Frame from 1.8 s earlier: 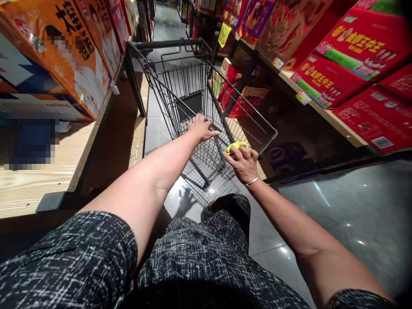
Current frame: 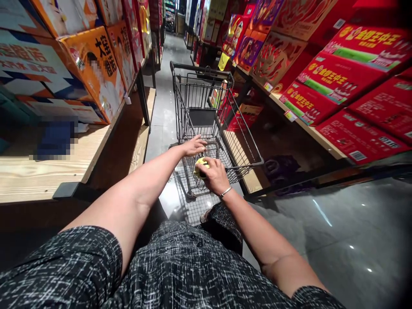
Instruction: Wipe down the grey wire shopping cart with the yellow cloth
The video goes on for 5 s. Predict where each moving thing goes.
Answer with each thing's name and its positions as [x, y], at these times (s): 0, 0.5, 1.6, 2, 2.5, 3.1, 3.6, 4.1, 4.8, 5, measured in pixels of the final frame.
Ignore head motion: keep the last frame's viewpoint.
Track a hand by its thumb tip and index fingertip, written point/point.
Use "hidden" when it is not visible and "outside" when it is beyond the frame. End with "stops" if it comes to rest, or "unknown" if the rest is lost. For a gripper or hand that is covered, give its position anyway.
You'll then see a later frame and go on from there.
yellow cloth: [202, 165] [233, 170] [188, 178] [196, 162] [191, 178] [226, 166] [206, 162] [202, 168] [196, 175] [197, 187]
left hand: [207, 150]/[206, 153] [206, 157]/[203, 154] [183, 144]/[188, 142] [186, 148]/[188, 150] [191, 144]/[190, 155] [190, 141]/[192, 151] [198, 141]/[196, 156] [196, 154]/[191, 155] [189, 153]/[190, 156] [193, 153]/[187, 158]
right hand: [205, 173]/[196, 165] [234, 173]/[229, 166] [181, 184]/[180, 185] [192, 173]/[184, 169] [185, 186]/[181, 187] [230, 173]/[221, 165] [200, 170]/[193, 167] unknown

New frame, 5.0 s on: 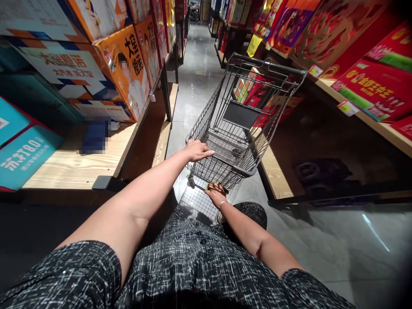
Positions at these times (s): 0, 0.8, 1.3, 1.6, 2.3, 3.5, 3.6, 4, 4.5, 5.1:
grey wire shopping cart: [237, 127] [239, 127] [239, 126] [239, 126] [241, 125] [244, 119] [244, 120] [242, 120] [240, 118] [237, 118]
yellow cloth: [216, 187] [221, 183] [226, 162] [214, 154] [229, 160] [215, 160] [210, 168] [211, 164] [221, 144] [236, 130]
left hand: [215, 153]/[207, 157] [209, 148]/[206, 148] [204, 146]/[203, 146] [209, 149]/[215, 146] [222, 155]/[221, 158] [215, 155]/[216, 154] [214, 155]/[215, 154] [209, 151]/[208, 151] [206, 149]/[206, 150] [196, 144]/[197, 147]
right hand: [208, 190]/[208, 193] [216, 189]/[211, 188] [224, 172]/[216, 162] [218, 165]/[209, 152] [230, 167]/[227, 156] [213, 169]/[213, 158] [210, 177]/[208, 166] [212, 169]/[211, 160] [219, 150]/[218, 140] [240, 136]/[235, 128]

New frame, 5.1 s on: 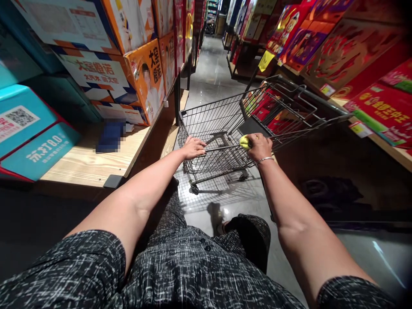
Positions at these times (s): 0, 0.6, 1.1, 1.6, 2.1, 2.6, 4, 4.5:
grey wire shopping cart: [248, 130] [254, 133] [261, 142] [259, 144] [267, 148] [266, 145] [257, 144] [253, 142]
yellow cloth: [245, 142] [240, 144] [218, 152] [203, 175] [230, 162] [223, 172] [248, 151] [213, 171]
left hand: [205, 152]/[206, 155] [201, 154]/[205, 146] [205, 144]/[205, 150] [207, 145]/[206, 153] [208, 146]/[207, 153] [207, 146]/[207, 152] [222, 148]/[222, 143] [213, 158]/[221, 142]
right hand: [248, 148]/[244, 139] [241, 149]/[241, 140] [213, 159]/[209, 153] [203, 180]/[199, 178] [227, 169]/[222, 163] [225, 177]/[219, 173] [241, 158]/[239, 149] [210, 177]/[206, 175]

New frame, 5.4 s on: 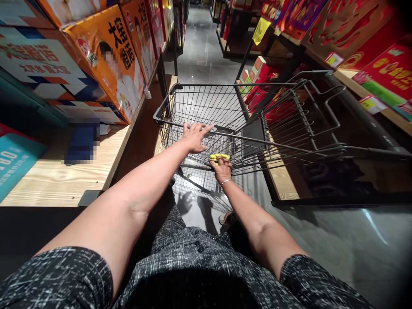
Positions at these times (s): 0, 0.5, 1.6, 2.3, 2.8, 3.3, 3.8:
grey wire shopping cart: [245, 130] [239, 129] [237, 133] [246, 129] [236, 129] [235, 127] [228, 126]
yellow cloth: [220, 158] [245, 151] [306, 144] [222, 169] [339, 149] [225, 169] [349, 141]
left hand: [208, 148]/[213, 126] [206, 150]/[212, 125] [204, 144]/[209, 124] [217, 152]/[227, 131] [211, 144]/[218, 129] [232, 150]/[241, 127] [226, 146]/[234, 125]
right hand: [215, 167]/[209, 161] [240, 160]/[234, 151] [304, 152]/[298, 144] [224, 174]/[219, 169] [317, 159]/[329, 145] [227, 174]/[221, 169] [327, 152]/[342, 136]

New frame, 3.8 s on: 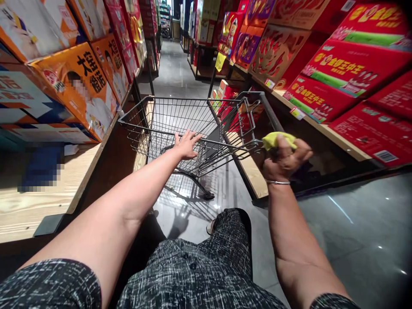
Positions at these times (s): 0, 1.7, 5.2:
grey wire shopping cart: [196, 137] [190, 139] [185, 144]
yellow cloth: [278, 141] [268, 141] [234, 148]
left hand: [197, 154]/[201, 135] [188, 153]/[191, 132] [158, 141]/[151, 127]
right hand: [268, 150]/[274, 138] [261, 151]/[266, 131] [238, 156]/[231, 151]

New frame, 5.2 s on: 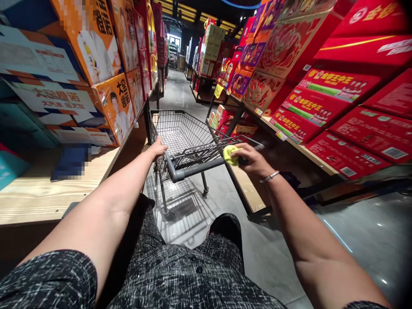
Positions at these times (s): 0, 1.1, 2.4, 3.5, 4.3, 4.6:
grey wire shopping cart: [190, 153] [194, 149] [185, 147] [183, 140] [183, 147] [184, 144]
yellow cloth: [232, 155] [245, 154] [201, 142] hidden [211, 140] [210, 143]
left hand: [168, 149]/[163, 137] [185, 171]/[185, 163] [196, 159]/[199, 138] [226, 163]/[220, 151] [208, 158]/[203, 156] [206, 162]/[199, 158]
right hand: [235, 162]/[230, 158] [241, 160]/[243, 152] [207, 149]/[202, 139] unknown

